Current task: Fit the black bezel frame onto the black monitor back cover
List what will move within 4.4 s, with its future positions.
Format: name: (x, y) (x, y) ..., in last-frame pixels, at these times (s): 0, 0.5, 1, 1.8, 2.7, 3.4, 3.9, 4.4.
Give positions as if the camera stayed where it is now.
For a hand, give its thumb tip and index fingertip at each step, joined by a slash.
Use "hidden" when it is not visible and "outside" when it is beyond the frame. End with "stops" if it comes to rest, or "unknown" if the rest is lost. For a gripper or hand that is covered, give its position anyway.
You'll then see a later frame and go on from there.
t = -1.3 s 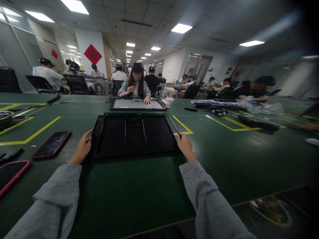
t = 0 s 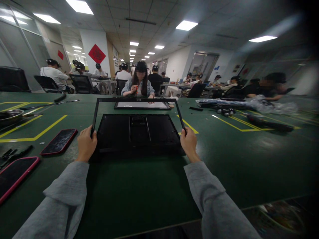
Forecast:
black bezel frame: (138, 124) (137, 131) (137, 134) (137, 135) (136, 135) (136, 135) (136, 133) (137, 114)
left hand: (96, 132)/(94, 126) (98, 136)/(96, 131) (98, 138)/(94, 134) (98, 136)/(94, 135) (98, 136)/(94, 134) (100, 136)/(97, 133) (99, 137)/(97, 135) (88, 130)/(78, 122)
right hand: (184, 130)/(184, 128) (180, 134)/(182, 134) (180, 136)/(180, 135) (179, 136)/(179, 134) (178, 135)/(179, 133) (178, 135)/(177, 133) (178, 136)/(177, 131) (189, 127)/(189, 125)

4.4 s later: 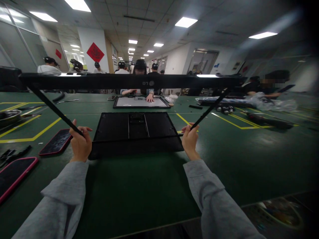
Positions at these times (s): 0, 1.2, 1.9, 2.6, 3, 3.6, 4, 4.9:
black bezel frame: (136, 113) (136, 118) (137, 117) (136, 119) (137, 119) (137, 119) (135, 124) (136, 132)
left hand: (86, 130)/(76, 122) (93, 132)/(82, 123) (94, 132)/(89, 126) (93, 131)/(84, 123) (92, 132)/(84, 124) (90, 131)/(83, 124) (94, 132)/(91, 129) (98, 134)/(95, 133)
right hand: (188, 126)/(188, 123) (184, 127)/(185, 126) (182, 128)/(182, 128) (180, 128)/(182, 126) (180, 128)/(182, 127) (183, 127)/(182, 127) (180, 129)/(180, 131) (177, 134)/(179, 133)

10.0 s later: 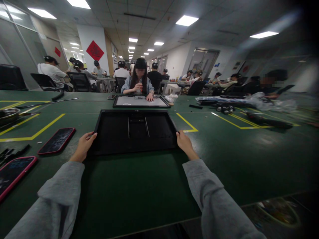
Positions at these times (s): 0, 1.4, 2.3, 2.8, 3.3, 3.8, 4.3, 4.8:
black bezel frame: (136, 131) (135, 132) (160, 132) (164, 132) (175, 125) (191, 125) (196, 129) (200, 126)
black monitor back cover: (137, 133) (137, 133) (159, 133) (162, 132) (175, 126) (191, 126) (196, 129) (196, 129)
left hand: (98, 134)/(96, 132) (95, 134)/(95, 133) (121, 141)/(122, 134) (125, 146)/(128, 137) (122, 145)/(125, 138) stops
right hand: (178, 133)/(178, 134) (178, 133)/(177, 132) (173, 131)/(173, 127) (129, 151)/(127, 136) (152, 140)/(151, 128) (165, 136)/(165, 125) (162, 135)/(165, 128) (168, 131)/(172, 125)

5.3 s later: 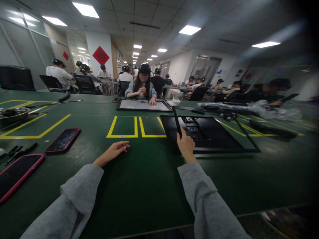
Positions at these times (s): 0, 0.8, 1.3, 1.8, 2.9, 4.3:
black bezel frame: (213, 131) (205, 134) (192, 135) (176, 137) (151, 137) (142, 122)
black monitor back cover: (199, 134) (199, 134) (183, 136) (167, 137) (139, 136) (140, 136)
left hand: (125, 148)/(129, 142) (125, 148)/(129, 143) (126, 147)/(129, 142) (135, 146)/(133, 138) (106, 134)/(106, 130) (95, 130)/(92, 129)
right hand: (179, 134)/(183, 128) (167, 140)/(169, 132) (155, 145)/(154, 136) (134, 153)/(134, 144) (196, 140)/(198, 141) (191, 133)/(194, 130)

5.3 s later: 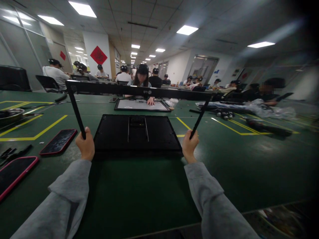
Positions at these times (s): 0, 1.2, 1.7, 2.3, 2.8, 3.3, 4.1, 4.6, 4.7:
black bezel frame: (139, 121) (135, 120) (137, 129) (137, 134) stops
right hand: (191, 130)/(187, 132) (183, 129)/(181, 135) (179, 134)/(179, 132) (176, 136)/(176, 134) (179, 136)/(180, 134) stops

